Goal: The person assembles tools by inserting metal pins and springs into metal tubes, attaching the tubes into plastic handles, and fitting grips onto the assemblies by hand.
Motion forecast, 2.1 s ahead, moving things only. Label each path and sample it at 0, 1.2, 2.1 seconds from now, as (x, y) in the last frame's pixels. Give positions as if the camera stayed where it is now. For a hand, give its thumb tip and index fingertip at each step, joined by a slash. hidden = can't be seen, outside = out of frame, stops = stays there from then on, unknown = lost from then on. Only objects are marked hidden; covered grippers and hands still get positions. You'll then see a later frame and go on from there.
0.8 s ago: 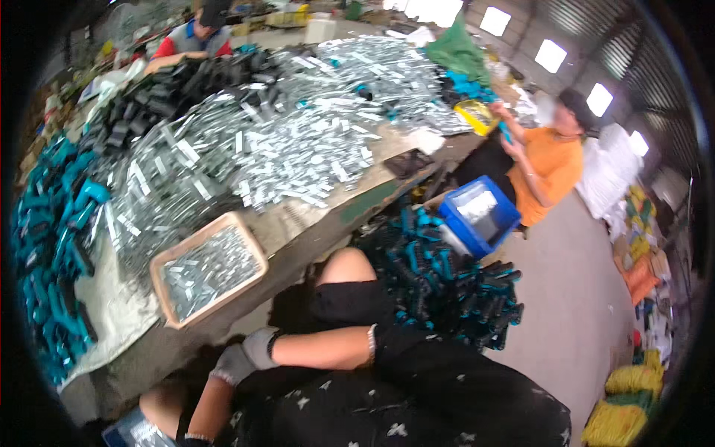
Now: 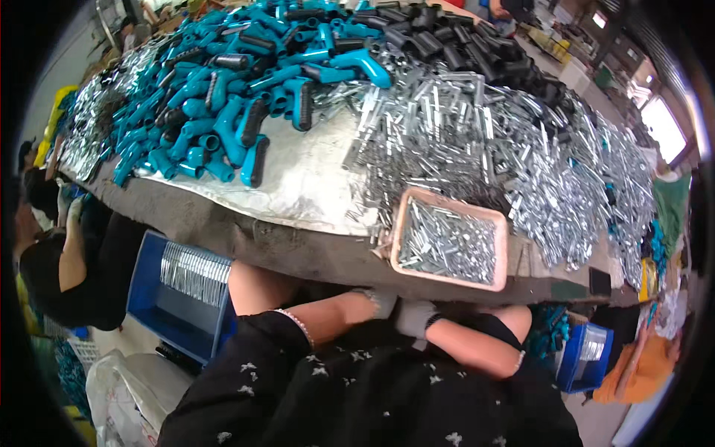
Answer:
left hand: (392, 307)/(396, 304) (373, 317)/(369, 310) (371, 323)/(369, 314)
right hand: (394, 316)/(395, 315) (382, 322)/(386, 320) (377, 321)/(382, 319)

